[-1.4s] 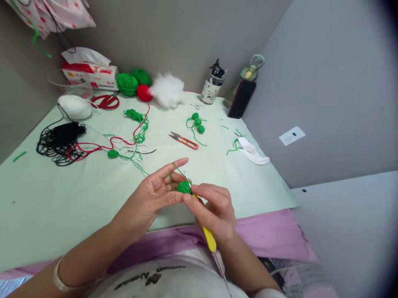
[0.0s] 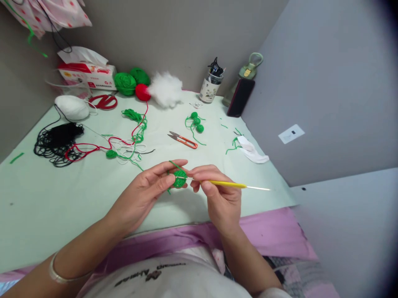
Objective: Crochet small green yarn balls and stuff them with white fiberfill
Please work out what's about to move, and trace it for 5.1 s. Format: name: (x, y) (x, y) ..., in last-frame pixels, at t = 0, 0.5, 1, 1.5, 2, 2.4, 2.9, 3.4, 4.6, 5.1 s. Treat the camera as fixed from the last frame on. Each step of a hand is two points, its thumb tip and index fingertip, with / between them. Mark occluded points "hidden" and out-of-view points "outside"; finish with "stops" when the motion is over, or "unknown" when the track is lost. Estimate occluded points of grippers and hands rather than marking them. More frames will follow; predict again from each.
yellow-handled crochet hook: (226, 184) (223, 185) (227, 174) (231, 180) (227, 185) (226, 191) (228, 197) (227, 189) (226, 178) (231, 196)
small green crocheted ball: (179, 179) (181, 185) (180, 187) (179, 186) (179, 187) (180, 190) (180, 192) (184, 194) (182, 179) (181, 181)
left hand: (178, 174)/(186, 164) (184, 185)/(187, 162) (182, 184)/(184, 174) (180, 180)/(183, 174) (181, 183)/(183, 175) (182, 183)/(184, 159) (181, 182)/(189, 165) (189, 192)/(190, 159) (187, 180)/(171, 140) (183, 171)/(187, 154)
right hand: (202, 181)/(193, 179) (197, 179)/(188, 178) (203, 171)/(196, 170) (204, 177)/(196, 176) (200, 181)/(192, 178) (198, 187)/(191, 184) (198, 183)/(190, 180) (196, 180)/(190, 178) (202, 175)/(196, 174) (203, 182)/(196, 176)

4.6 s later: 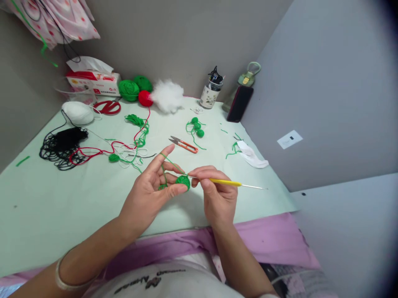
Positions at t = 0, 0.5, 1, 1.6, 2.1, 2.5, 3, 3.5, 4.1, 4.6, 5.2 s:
yellow-handled crochet hook: (225, 182) (230, 199) (228, 183) (224, 181) (227, 193) (221, 201) (227, 177) (237, 186) (234, 187) (230, 190) (209, 211)
small green crocheted ball: (183, 183) (182, 185) (180, 181) (184, 189) (178, 187) (184, 192) (181, 193) (178, 191) (179, 192) (180, 196) (183, 199)
left hand: (188, 183)/(173, 144) (184, 175)/(188, 158) (187, 179)/(183, 152) (186, 180)/(190, 161) (185, 174)/(188, 162) (188, 173)/(190, 160) (190, 178)/(188, 158) (186, 175)/(186, 160) (187, 175)/(187, 159) (192, 181)/(182, 151) (191, 178)/(189, 159)
right hand: (202, 179)/(196, 178) (204, 186)/(197, 180) (202, 178)/(195, 172) (203, 176)/(196, 175) (200, 182)/(192, 175) (199, 183)/(192, 175) (204, 173)/(196, 172) (213, 178)/(205, 176) (209, 179)/(202, 179) (202, 183)/(193, 182) (190, 188)/(180, 179)

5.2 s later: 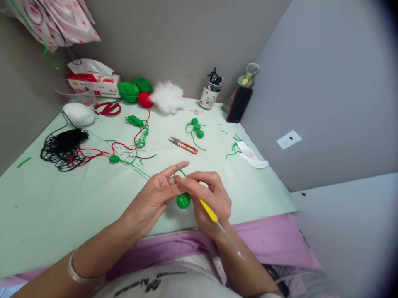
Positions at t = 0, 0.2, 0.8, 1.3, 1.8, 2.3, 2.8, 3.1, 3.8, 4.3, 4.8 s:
yellow-handled crochet hook: (209, 211) (224, 187) (229, 175) (232, 180) (219, 201) (223, 183) (227, 171) (200, 166) (123, 145) (144, 152) (160, 136)
small green crocheted ball: (183, 199) (183, 200) (178, 196) (180, 198) (183, 197) (180, 199) (174, 196) (166, 178) (137, 150) (152, 154) (153, 148)
orange thread snips: (185, 146) (185, 146) (185, 146) (185, 146) (185, 146) (185, 146) (185, 146) (185, 146) (191, 132) (169, 150) (180, 154)
left hand: (191, 179)/(188, 160) (191, 182)/(192, 163) (188, 178)/(188, 158) (190, 180)/(187, 156) (193, 182)/(185, 153) (192, 178)/(190, 159) (189, 174)/(188, 163) (181, 156)/(177, 161) (139, 130)/(136, 139) (149, 138)/(151, 148) (157, 134)/(158, 139)
right hand: (190, 188)/(179, 180) (196, 184)/(189, 183) (214, 172)/(208, 174) (209, 176)/(204, 176) (197, 183)/(187, 179) (200, 177)/(193, 174) (206, 171)/(199, 171) (183, 163)/(179, 153) (196, 130)/(188, 137) (168, 151)/(171, 157) (170, 158)/(172, 139)

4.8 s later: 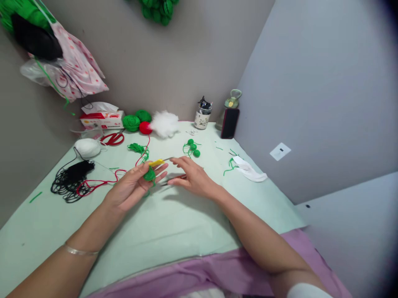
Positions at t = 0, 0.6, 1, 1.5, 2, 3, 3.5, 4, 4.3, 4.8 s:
yellow-handled crochet hook: (156, 163) (203, 154) (178, 168) (182, 164) (180, 170) (187, 163) (201, 154) (200, 154) (200, 154) (207, 149)
small green crocheted ball: (150, 175) (157, 187) (158, 192) (162, 198) (152, 189) (162, 196) (169, 179) (163, 179) (165, 177) (171, 168)
orange thread snips: (174, 178) (180, 189) stops
left hand: (153, 163)/(155, 166) (165, 174)/(171, 171) (169, 176)/(172, 179) (175, 184)/(172, 190) (166, 174)/(165, 176) (172, 186)/(177, 191) (167, 176)/(172, 174) (164, 173)/(170, 173) (164, 173)/(171, 175) (158, 172)/(166, 172)
right hand: (166, 182)/(168, 164) (200, 151)/(190, 145) (170, 173)/(166, 182) (173, 166)/(168, 174) (171, 177)/(172, 188) (177, 163)/(184, 177) (193, 148)/(195, 161) (194, 147)/(194, 161) (194, 146)/(194, 159) (198, 145)/(198, 156)

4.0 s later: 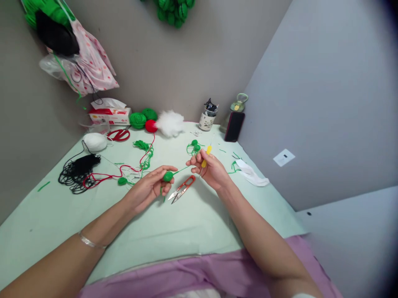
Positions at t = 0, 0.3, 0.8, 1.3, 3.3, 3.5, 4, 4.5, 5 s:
yellow-handled crochet hook: (206, 155) (207, 155) (213, 150) (230, 145) (182, 189) (182, 181) (184, 173) (180, 152) (208, 130)
small green crocheted ball: (168, 176) (170, 175) (176, 167) (212, 161) (225, 152) stops
orange thread snips: (183, 189) (183, 189) (183, 189) (183, 189) (183, 189) (181, 189) (184, 179) (183, 149) (187, 149)
small green crocheted ball: (123, 181) (123, 181) (123, 181) (123, 181) hidden (113, 180) hidden hidden hidden
left hand: (170, 171)/(176, 171) (170, 171)/(176, 174) (163, 170)/(172, 170) (163, 169)/(170, 169) (122, 181)/(126, 176) (119, 183)/(120, 183) (117, 175)/(117, 178) (163, 158)/(157, 159) (158, 159)/(158, 161)
right hand: (201, 147)/(200, 161) (201, 146)/(200, 160) (204, 146)/(203, 157) (221, 140)/(219, 150) (181, 192)/(177, 191) (181, 185)/(182, 185) (181, 180)/(185, 178) (165, 160)/(171, 167) (201, 132)/(202, 132)

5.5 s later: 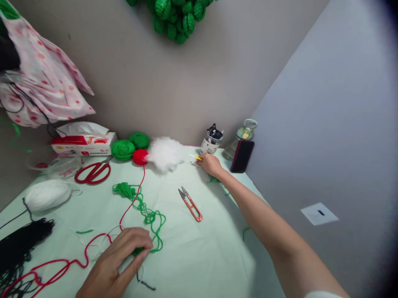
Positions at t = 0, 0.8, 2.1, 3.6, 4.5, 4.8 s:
yellow-handled crochet hook: (212, 181) (191, 222) (172, 225) (172, 224) (189, 222) (188, 231)
small metal stitch marker pin: hidden (169, 219) (167, 220) (162, 226) (156, 222) (156, 223)
left hand: (148, 251)/(151, 251) (172, 216)/(169, 218) (169, 218)/(164, 217) (170, 223)/(170, 222) (161, 219)/(152, 221) (161, 222)/(152, 224)

